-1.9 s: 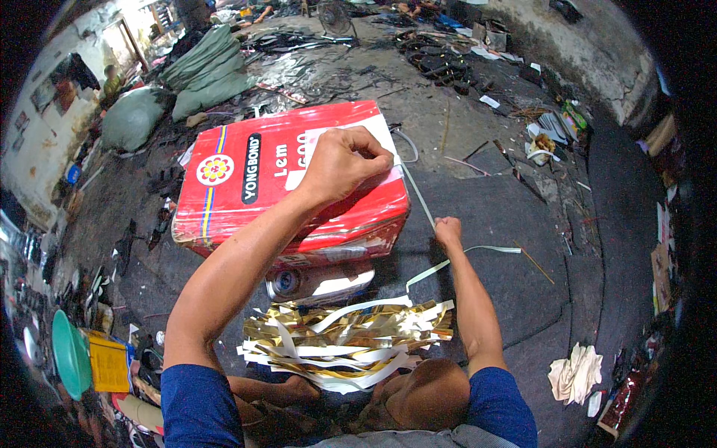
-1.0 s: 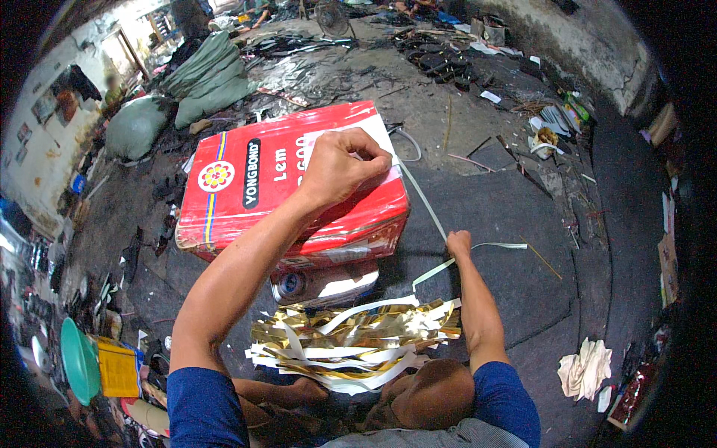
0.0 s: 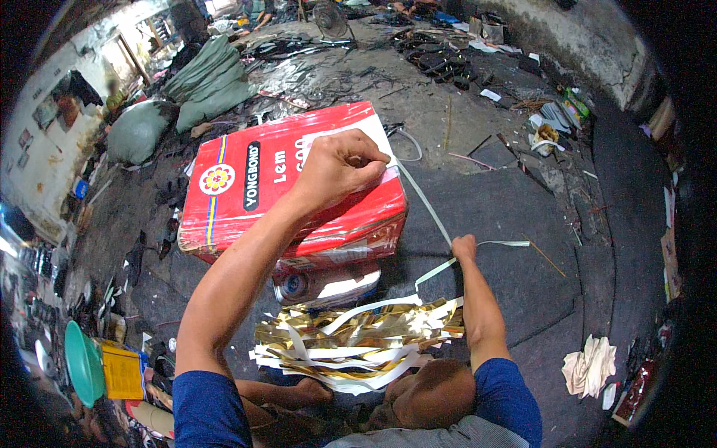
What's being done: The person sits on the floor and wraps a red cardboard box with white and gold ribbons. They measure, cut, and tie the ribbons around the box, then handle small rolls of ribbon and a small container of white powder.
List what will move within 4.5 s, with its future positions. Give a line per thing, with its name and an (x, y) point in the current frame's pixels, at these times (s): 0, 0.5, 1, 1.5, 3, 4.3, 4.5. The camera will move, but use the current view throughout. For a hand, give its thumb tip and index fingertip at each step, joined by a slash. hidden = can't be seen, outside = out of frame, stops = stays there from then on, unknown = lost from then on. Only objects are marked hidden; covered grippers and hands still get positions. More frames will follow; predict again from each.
pale green-white ribbon strip: (425, 203) (425, 201) (469, 192) (450, 250) stops
pale green-white ribbon strip: hidden hidden hidden hidden (421, 222) (264, 157) (255, 171)
left hand: (380, 163)/(385, 160) (373, 170)/(382, 164) (393, 169)/(396, 144) (384, 224)/(389, 199) (201, 213)/(199, 194) (196, 182)/(197, 193) (173, 190)/(170, 198)
right hand: (457, 238)/(461, 242) (458, 241)/(461, 245) (510, 238)/(516, 244) (399, 374)/(397, 368) (396, 246)/(404, 228) (374, 127)/(382, 139) (369, 145)/(374, 153)

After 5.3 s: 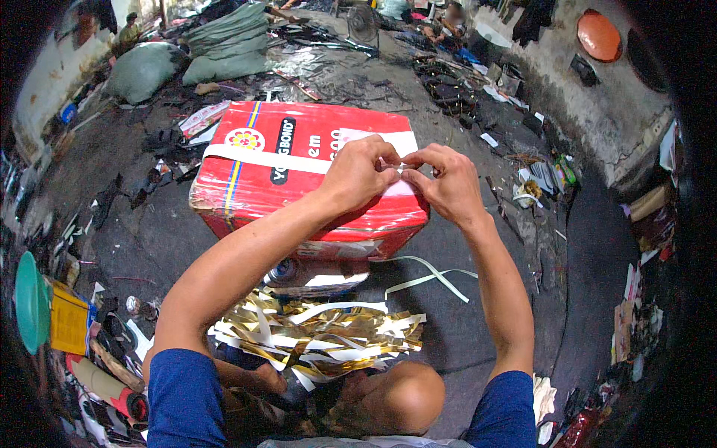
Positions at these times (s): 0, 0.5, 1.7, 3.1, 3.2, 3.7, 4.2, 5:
pale green-white ribbon strip: (300, 164) (297, 165) (301, 159) (302, 162) (303, 161) (309, 161) (316, 162) (401, 179)
right hand: (408, 173)/(411, 162) (413, 180)/(411, 172) (413, 168)/(416, 157) (406, 153)/(404, 164) (404, 155)/(400, 166) (401, 190)/(396, 197) (400, 205)/(397, 217) (400, 243)/(399, 252)

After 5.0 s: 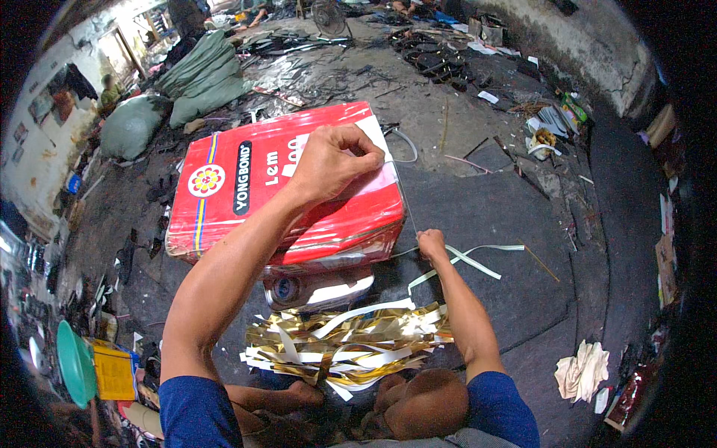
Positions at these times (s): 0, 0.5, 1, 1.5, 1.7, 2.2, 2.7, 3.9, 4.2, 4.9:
pale green-white ribbon strip: (394, 166) (397, 176) (406, 195) (409, 205) (410, 208) (417, 197) (421, 204) (497, 306) (480, 300) (480, 300)
gold and white ribbon strip: hidden hidden hidden hidden hidden hidden hidden hidden (367, 335) (313, 268)
left hand: (378, 160)/(374, 161) (378, 159)/(375, 162) (379, 158)/(375, 159) (376, 157)/(373, 161) (375, 158)/(372, 160) (380, 153)/(377, 157) (365, 140)/(371, 140) (342, 347)/(342, 336) (371, 339)/(369, 332) (182, 268)/(191, 273)
right hand: (417, 231)/(419, 240) (421, 241)/(422, 248) (431, 250)/(432, 255) (431, 254)/(433, 258) (433, 261)/(436, 265) (464, 207)/(464, 204) (417, 159)/(413, 177) (451, 297)/(456, 284) (371, 344)/(368, 329) (441, 259)/(439, 254)

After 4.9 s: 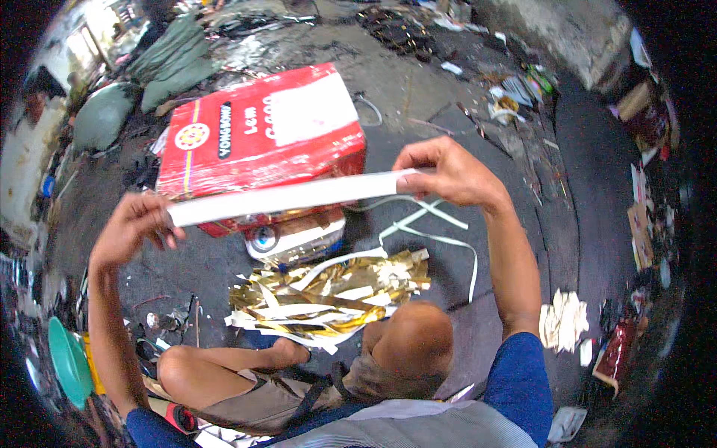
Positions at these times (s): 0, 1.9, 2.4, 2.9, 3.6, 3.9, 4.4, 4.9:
gold and white ribbon strip: (287, 197) (243, 142) (246, 141) (252, 137) (246, 144) (243, 146) (251, 142) (259, 143)
left hand: (167, 216)/(175, 221) (328, 113)/(327, 114) (340, 109)/(338, 107) (347, 105)/(344, 105) (341, 108)/(338, 111) (338, 110)/(335, 111) (343, 107)/(340, 110) (340, 109)/(334, 114)
right hand: (400, 184)/(398, 182) (345, 110)/(347, 97) (356, 97)/(362, 109) (350, 68)/(359, 90) (349, 103)/(347, 112) (350, 110)/(348, 118) (362, 124)/(361, 133) (370, 151)/(370, 162)

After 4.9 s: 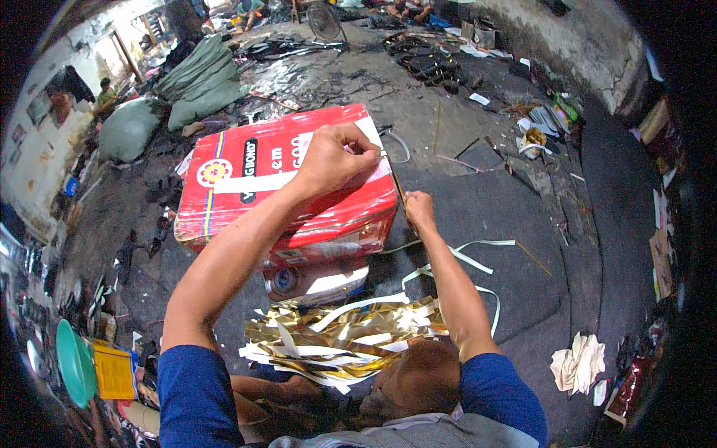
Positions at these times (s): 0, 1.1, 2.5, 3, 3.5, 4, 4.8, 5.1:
gold and white ribbon strip: (288, 179) (384, 152) (402, 191) (404, 181) (396, 198) (461, 229) (405, 278) (465, 223)
left hand: (373, 154)/(367, 159) (372, 152)/(366, 156) (375, 154)/(375, 154) (370, 156)/(374, 152) (365, 170)/(374, 161) (420, 177)/(410, 164) (244, 285)/(241, 296) (234, 322)/(235, 315)
right hand: (402, 191)/(401, 203) (380, 129)/(383, 144) (410, 189)/(408, 203) (432, 135)/(414, 153) (389, 154)/(385, 163) (459, 214)/(458, 219) (547, 334)/(543, 336) (564, 252)/(562, 256)

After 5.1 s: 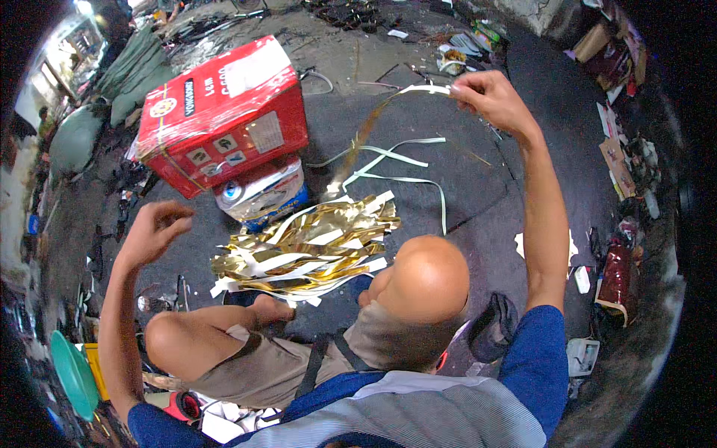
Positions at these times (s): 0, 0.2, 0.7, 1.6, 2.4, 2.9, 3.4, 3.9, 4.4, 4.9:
pale green-white ribbon strip: (374, 149) (374, 149) (374, 149) (346, 240) (195, 312) (218, 305) (215, 305) (198, 306) stops
pale green-white ribbon strip: (419, 180) (419, 180) (419, 180) (345, 230) (207, 313) (220, 302) (222, 305) (202, 308) stops
gold and white ribbon strip: (376, 112) (417, 115) (454, 146) stops
pale green ribbon strip with a bent end: (381, 157) (381, 157) (381, 157) (325, 222) (179, 323) (194, 326) (189, 337) (160, 310) (156, 338) (153, 334)
long thin black and pink strip: (185, 293) (185, 293) (185, 293) (185, 293) (136, 299) (145, 299) (166, 317) hidden hidden hidden
left hand: (187, 222)/(188, 220) (148, 269)/(149, 264) (222, 431)/(222, 432) (179, 326)/(177, 335) (190, 323)/(191, 320) (157, 287)/(158, 297) (160, 322)/(160, 327) (189, 321)/(191, 321) (191, 312)/(188, 307) (188, 306)/(180, 298)
right hand: (455, 92)/(460, 102) (448, 102)/(455, 103) (380, 189)/(370, 149) (356, 205)/(357, 206) (177, 295)/(184, 283) (197, 273)/(201, 260) (209, 275)/(206, 275) (199, 291)/(208, 290) (181, 294)/(191, 297) (195, 299)/(203, 303)

